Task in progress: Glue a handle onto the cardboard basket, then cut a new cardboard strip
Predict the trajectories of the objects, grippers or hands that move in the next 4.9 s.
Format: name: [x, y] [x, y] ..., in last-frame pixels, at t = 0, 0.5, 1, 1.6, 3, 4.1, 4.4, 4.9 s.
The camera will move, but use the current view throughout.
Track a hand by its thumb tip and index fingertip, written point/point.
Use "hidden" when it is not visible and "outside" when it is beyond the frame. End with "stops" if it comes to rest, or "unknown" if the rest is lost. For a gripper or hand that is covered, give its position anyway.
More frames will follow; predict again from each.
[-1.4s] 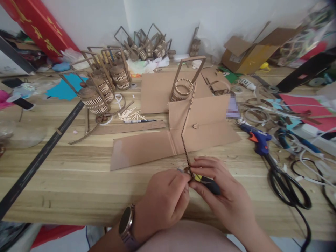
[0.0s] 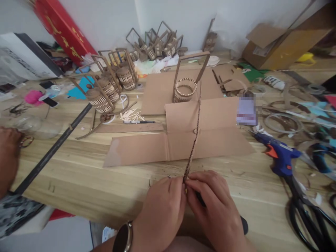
long narrow corrugated cardboard strip: [196, 136] [186, 135] [180, 134] [188, 129] [182, 131] [180, 127] stops
black and yellow utility knife: [202, 200] [202, 200] [202, 200] [202, 200] [202, 200] [193, 189] [191, 185] [190, 184]
left hand: [180, 184]/[186, 188] [181, 185]/[185, 192] [173, 182]/[177, 187] [172, 171]/[176, 178] [170, 174]/[171, 187] [165, 159]/[164, 174] [165, 160]/[163, 178] [167, 164]/[163, 182]
right hand: [192, 184]/[186, 185] [194, 185]/[189, 189] [184, 182]/[179, 186] [178, 175]/[174, 172] [184, 176]/[182, 172] [188, 186]/[177, 161] [185, 181]/[172, 156] [181, 180]/[171, 156]

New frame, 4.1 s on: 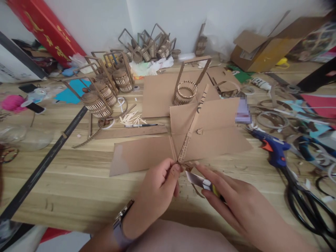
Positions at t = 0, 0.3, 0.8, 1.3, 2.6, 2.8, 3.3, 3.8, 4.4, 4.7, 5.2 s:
long narrow corrugated cardboard strip: [191, 130] [192, 130] [192, 129] [189, 130] [201, 131] [192, 134] [190, 138] [193, 137] [191, 140] [196, 140] [197, 139]
black and yellow utility knife: [216, 192] [213, 187] [211, 186] [210, 184] [213, 194] stops
left hand: [180, 163]/[179, 179] [181, 164]/[179, 182] [183, 168]/[180, 186] [188, 169]/[186, 188] [187, 172]/[190, 183] [187, 175]/[192, 187] [196, 180]/[198, 192] [194, 180]/[196, 184] [187, 182]/[192, 191] [191, 181]/[194, 187] [187, 178]/[191, 187]
right hand: [207, 188]/[192, 164] [202, 183]/[186, 160] [200, 183]/[183, 159] [199, 182]/[182, 162] [194, 184]/[195, 168] [196, 179]/[190, 172] [203, 179]/[199, 182] [201, 180]/[196, 179] [202, 182]/[198, 183] [201, 184]/[198, 184] [200, 183]/[193, 182]

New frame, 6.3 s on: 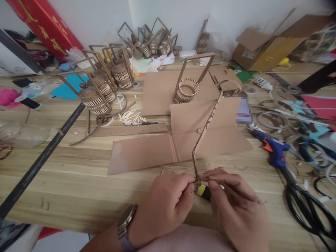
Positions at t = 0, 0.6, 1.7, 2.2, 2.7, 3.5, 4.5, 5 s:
long narrow corrugated cardboard strip: [201, 139] [205, 133] [206, 135] [209, 135] [208, 134] stops
black and yellow utility knife: [208, 194] [215, 197] [210, 194] [207, 194] [211, 191] [209, 193] [214, 199] [212, 196]
left hand: [190, 184]/[197, 189] [183, 169]/[183, 180] [183, 174]/[187, 183] [187, 177]/[188, 191] [189, 176]/[193, 189] [187, 172]/[189, 186] [187, 173]/[186, 190] [187, 173]/[186, 192]
right hand: [212, 179]/[208, 183] [200, 192]/[201, 183] [208, 191]/[190, 168] [209, 193]/[190, 170] [207, 193]/[191, 170] [205, 196]/[192, 167] [206, 198]/[192, 167] [206, 195]/[188, 171]

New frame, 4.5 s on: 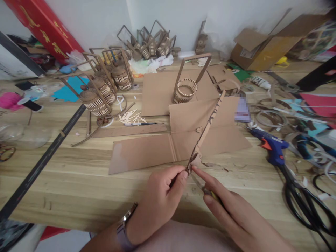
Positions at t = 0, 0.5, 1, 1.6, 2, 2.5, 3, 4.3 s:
long narrow corrugated cardboard strip: [205, 133] [203, 131] [205, 132] [204, 132] [204, 134] [211, 144] [212, 143] [211, 147]
black and yellow utility knife: [212, 195] [210, 193] [210, 193] [209, 193] [212, 192] [216, 199] [215, 200] [217, 203]
left hand: [185, 170]/[185, 188] [185, 171]/[184, 189] [186, 171]/[185, 189] [185, 170]/[188, 186] [186, 170]/[190, 184] [185, 169]/[184, 184] [185, 169]/[185, 182] [185, 172]/[186, 186]

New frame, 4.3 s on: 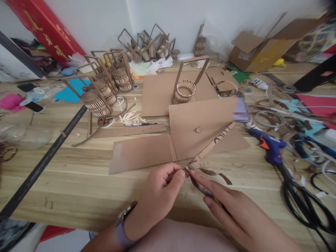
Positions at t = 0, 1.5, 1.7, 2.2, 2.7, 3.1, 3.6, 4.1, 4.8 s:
black and yellow utility knife: [216, 200] [218, 202] [218, 202] [217, 200] [215, 198] [214, 196] [226, 212] [221, 216] [224, 219]
left hand: [184, 170]/[185, 184] [185, 171]/[187, 186] [185, 171]/[187, 186] [186, 172]/[187, 187] [187, 172]/[190, 186] [188, 174]/[192, 188] [192, 175]/[194, 189] [189, 172]/[190, 187] [189, 176]/[180, 194]
right hand: [207, 198]/[186, 172] [210, 199]/[188, 173] [210, 198]/[188, 173] [208, 198]/[187, 174] [208, 197]/[190, 173] [206, 195]/[190, 173] [215, 186]/[192, 171] [210, 192]/[194, 170] [210, 195]/[195, 174]

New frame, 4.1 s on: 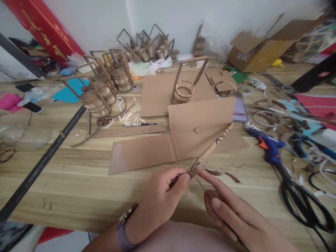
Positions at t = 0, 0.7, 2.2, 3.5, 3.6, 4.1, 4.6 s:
long narrow corrugated cardboard strip: [211, 148] [210, 149] [211, 150] [209, 148] [208, 148] [215, 153] [217, 153]
black and yellow utility knife: [221, 216] [224, 218] [225, 215] [217, 208] [210, 206] [218, 202] [218, 202]
left hand: [188, 172]/[190, 188] [189, 176]/[179, 194] [192, 179]/[201, 187] [185, 172]/[190, 182] [184, 172]/[189, 179] [190, 185]/[197, 189] [192, 186]/[198, 193]
right hand: [209, 192]/[193, 170] [210, 195]/[195, 174] [213, 193]/[194, 177] [205, 202]/[195, 184] [199, 202]/[195, 196] [201, 191]/[201, 180] [204, 187]/[203, 183]

